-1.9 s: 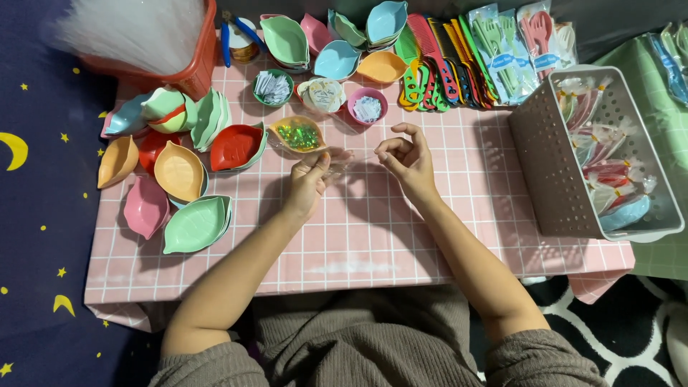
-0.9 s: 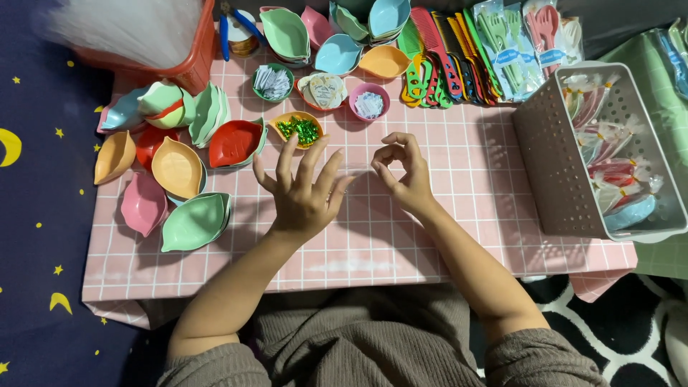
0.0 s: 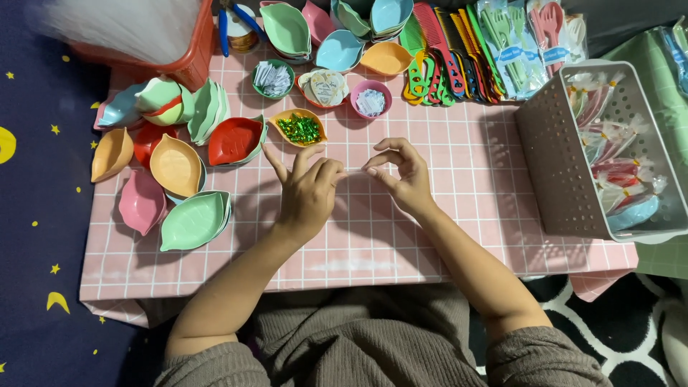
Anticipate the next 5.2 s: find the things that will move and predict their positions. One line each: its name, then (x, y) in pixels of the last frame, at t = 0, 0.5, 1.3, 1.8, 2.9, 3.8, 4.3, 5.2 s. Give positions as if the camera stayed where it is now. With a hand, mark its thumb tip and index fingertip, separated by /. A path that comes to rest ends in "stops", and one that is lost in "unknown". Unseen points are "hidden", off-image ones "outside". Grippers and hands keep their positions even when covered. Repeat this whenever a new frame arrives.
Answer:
clear plastic bag: (355, 181) (359, 182) (355, 174) (358, 189) (362, 223) (371, 216) stops
green leaf-shaped dish: (193, 221) (193, 221) (193, 221) (193, 221) (193, 221) (201, 213) (208, 194) (345, 132)
stack of leaf-shaped dishes with a white one: (200, 227) (200, 227) (200, 227) (200, 227) (200, 227) (209, 215) (216, 197) (207, 194)
left hand: (347, 170)/(340, 175) (352, 179)/(343, 180) (318, 145)/(316, 143) (343, 167)/(334, 146) (359, 188)/(349, 189) (232, 224)/(202, 190) (239, 206)/(199, 170) (358, 155)/(342, 105)
right hand: (366, 171)/(377, 147) (371, 169)/(380, 137) (431, 130)/(398, 124) (372, 165)/(374, 159) (361, 189)/(367, 189) (368, 177)/(375, 184) (366, 179)/(373, 186) (371, 176)/(377, 183)

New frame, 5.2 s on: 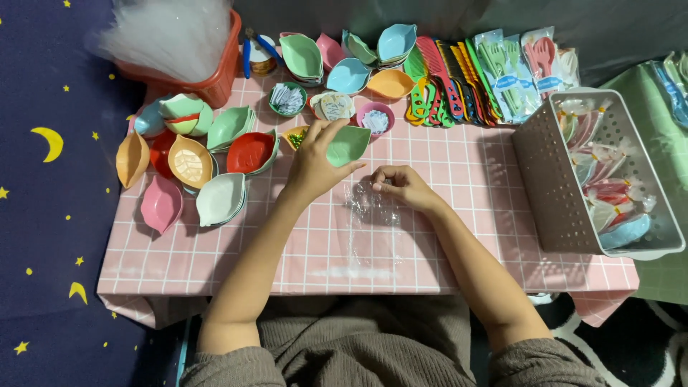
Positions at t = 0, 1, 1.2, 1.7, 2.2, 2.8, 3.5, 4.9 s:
clear plastic bag: (373, 224) (367, 226) (366, 228) (374, 232) (369, 212) (368, 205) stops
green leaf-shaped dish: (348, 145) (351, 168) (347, 172) (356, 188) (371, 155) (356, 152) stops
left hand: (361, 168)/(347, 121) (335, 151)/(348, 147) (333, 150)/(351, 149) (355, 166)/(366, 153) (360, 163)/(352, 142) (353, 158)/(341, 151) (343, 164)/(330, 157) (345, 161)/(329, 154)
right hand: (372, 188)/(378, 195) (370, 200)/(375, 196) (371, 200)/(376, 197) (365, 198)/(371, 192) (379, 172)/(389, 170) (394, 136)/(399, 138) (383, 116)/(373, 106) (376, 135)/(373, 128)

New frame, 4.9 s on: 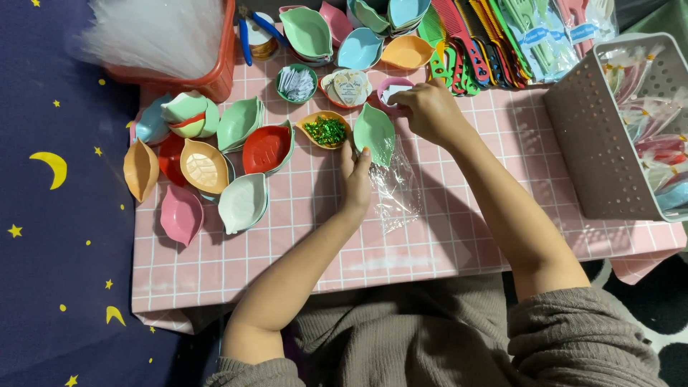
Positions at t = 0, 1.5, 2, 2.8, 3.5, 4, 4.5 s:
green leaf-shaped dish: (374, 135) (390, 140) (394, 144) (398, 167) (389, 187) (388, 199) (394, 187)
small white paper label: (396, 95) (423, 109) (398, 147) (397, 168) (387, 186) (386, 200) (393, 187)
left hand: (368, 147)/(347, 140) (383, 151)/(362, 138) (393, 151)/(376, 132) (381, 150)/(377, 127) (378, 143)/(376, 144) (372, 142)/(371, 142) (390, 149)/(390, 138)
right hand: (396, 113)/(393, 106) (430, 108)/(418, 89) (398, 137)/(395, 132) (396, 137)/(390, 127) (391, 157)/(391, 151) (387, 153)/(390, 152) (395, 146)/(400, 145)

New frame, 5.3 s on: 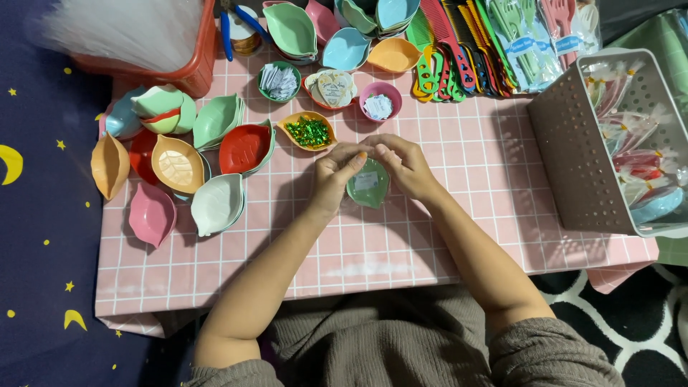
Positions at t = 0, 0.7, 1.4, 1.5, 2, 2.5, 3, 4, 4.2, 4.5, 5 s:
small white paper label: (367, 181) (373, 192) hidden hidden hidden (373, 190) (369, 196) (375, 187) (369, 190) stops
left hand: (369, 152)/(371, 145) (371, 154)/(372, 149) (363, 151)/(366, 144) (363, 152)/(361, 146) (359, 154)/(355, 136) (362, 148)/(365, 149) (358, 152)/(359, 160) (360, 150)/(362, 147) stops
right hand: (374, 142)/(361, 141) (376, 147)/(364, 156) (369, 154)/(361, 154) (367, 155)/(362, 157) (375, 149)/(367, 147) (375, 152)/(367, 159) (363, 160)/(364, 167) (376, 151)/(368, 157) (370, 154)/(367, 163) (370, 154)/(362, 156) (377, 155)/(358, 158)

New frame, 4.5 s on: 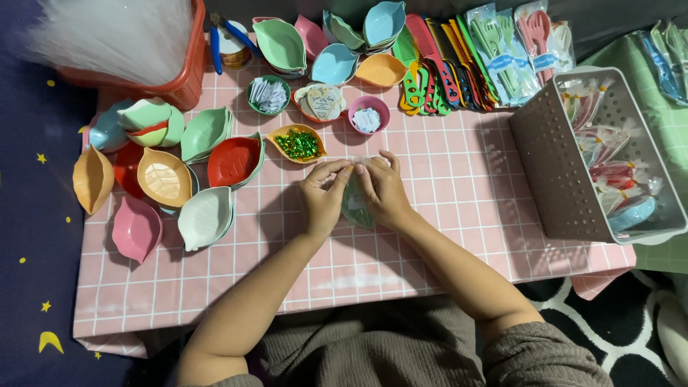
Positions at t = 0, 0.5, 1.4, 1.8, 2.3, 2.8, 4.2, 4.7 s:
clear plastic bag: (358, 200) (356, 200) (370, 207) (368, 205) (369, 213) (366, 215) (379, 199) (383, 197)
green leaf-shaped dish: (357, 202) (356, 202) (370, 207) (368, 205) (369, 213) (366, 216) (379, 201) (383, 199)
small white paper label: (356, 202) (354, 200) (369, 206) (366, 203) (368, 214) (366, 217) (377, 206) (382, 203)
left hand: (352, 168)/(353, 162) (352, 169)/(354, 162) (363, 177)/(343, 158) (363, 174)/(357, 161) (359, 174)/(356, 174) (359, 178)/(356, 174) (289, 148)/(295, 144) (278, 129)/(286, 139)
right hand: (359, 167)/(351, 170) (365, 169)/(347, 172) (360, 184)/(354, 172) (357, 182)/(355, 175) (351, 191)/(351, 182) (347, 192)/(349, 184) (360, 174)/(360, 168) (365, 172)/(365, 166)

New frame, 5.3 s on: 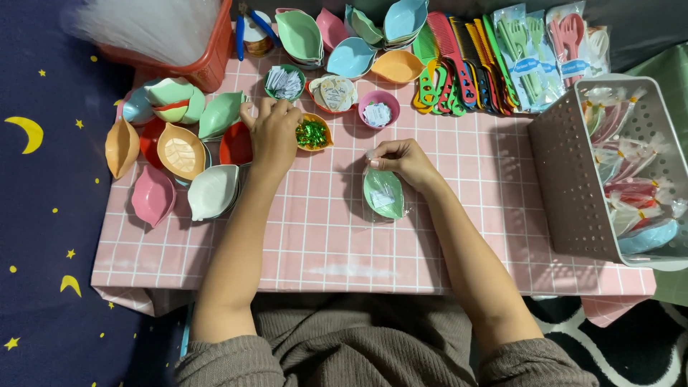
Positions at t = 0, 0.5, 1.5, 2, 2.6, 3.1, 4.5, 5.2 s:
clear plastic bag: (383, 191) (382, 193) (377, 190) (367, 184) (365, 182) (368, 182) (370, 182) (368, 187)
green leaf-shaped dish: (383, 192) (382, 194) (377, 191) (367, 186) (365, 183) (368, 183) (370, 183) (368, 189)
small white paper label: (382, 197) (381, 199) (375, 195) (364, 189) (364, 183) (367, 181) (369, 182) (369, 192)
small shiny twist tie: hidden hidden hidden (359, 143) (362, 147) (362, 148) (364, 153) (362, 163)
left hand: (298, 116)/(300, 123) (288, 109)/(291, 118) (306, 116)/(313, 112) (352, 144)/(359, 143) (354, 147)/(363, 147) (356, 150)/(363, 149) (363, 152)/(356, 143) (366, 161)/(367, 142)
right hand: (367, 166)/(367, 161) (365, 167)/(365, 161) (364, 162)/(364, 157) (364, 155)/(365, 151) (360, 155)/(364, 147) (359, 151)/(363, 145) (362, 152)/(366, 147) (358, 159)/(364, 153)

